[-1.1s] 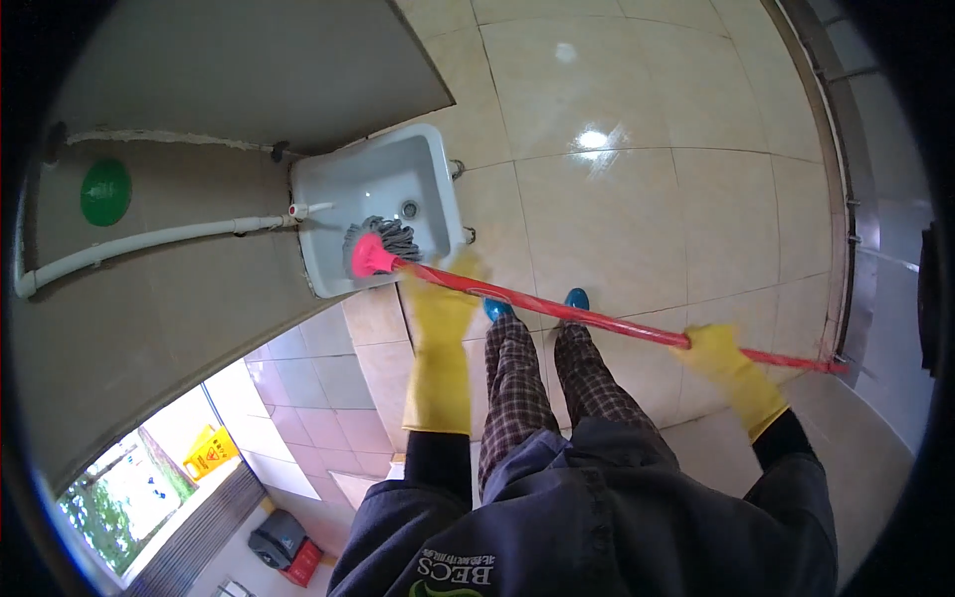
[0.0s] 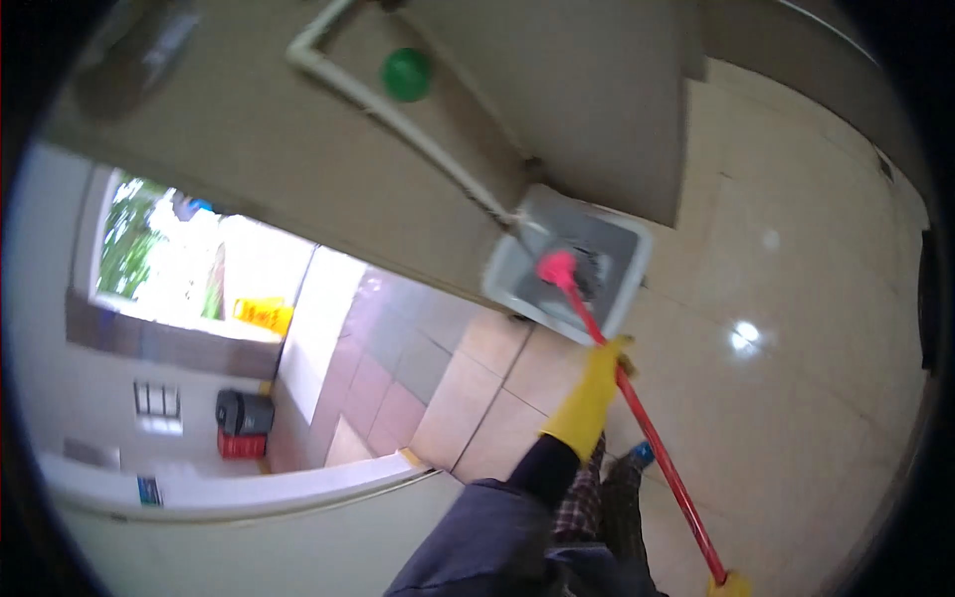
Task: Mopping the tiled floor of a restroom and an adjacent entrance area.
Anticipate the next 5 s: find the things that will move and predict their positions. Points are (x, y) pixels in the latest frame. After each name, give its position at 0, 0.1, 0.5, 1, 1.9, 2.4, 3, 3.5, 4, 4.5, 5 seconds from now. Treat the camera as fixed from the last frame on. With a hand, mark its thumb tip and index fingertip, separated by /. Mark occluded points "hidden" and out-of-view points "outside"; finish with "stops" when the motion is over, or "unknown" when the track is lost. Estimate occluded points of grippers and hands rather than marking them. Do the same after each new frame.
red-handled string mop: (633, 403) (616, 407) (644, 387) (691, 437) (663, 460) (665, 466) (706, 434) (689, 344) (537, 580) (603, 548) (569, 463)
left hand: (628, 346)/(624, 347) (610, 355)/(610, 356) (631, 313)/(630, 321) (677, 378)/(678, 390) (508, 215)/(500, 228) (521, 207)/(507, 219) (511, 232)/(511, 222) (487, 418)/(489, 430) (498, 440)/(492, 421) (726, 380)/(722, 346) (660, 528)/(627, 498)
right hand: (721, 576)/(724, 574) (718, 566)/(723, 564) (727, 558)/(733, 559) outside outside outside unknown

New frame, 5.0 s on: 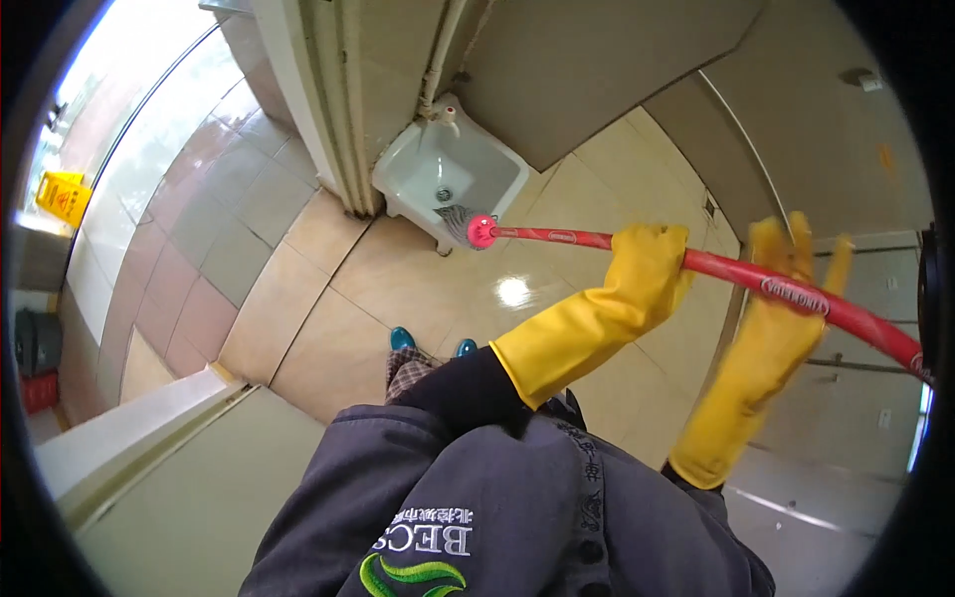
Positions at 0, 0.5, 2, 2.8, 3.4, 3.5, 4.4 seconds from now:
red-handled string mop: (627, 246) (749, 204) (544, 58) hidden hidden hidden hidden
left hand: (685, 264)/(683, 242) (513, 286)/(508, 258) (230, 304)/(232, 297) (144, 139)/(140, 129) (95, 195)/(96, 194) (88, 214)/(87, 208) (35, 284)/(32, 290)
right hand: (842, 281)/(816, 231) (793, 177)/(745, 166) (512, 60)/(531, 67) (153, 136)/(163, 146) (107, 202)/(112, 208) (101, 217)/(103, 213) (47, 299)/(50, 299)

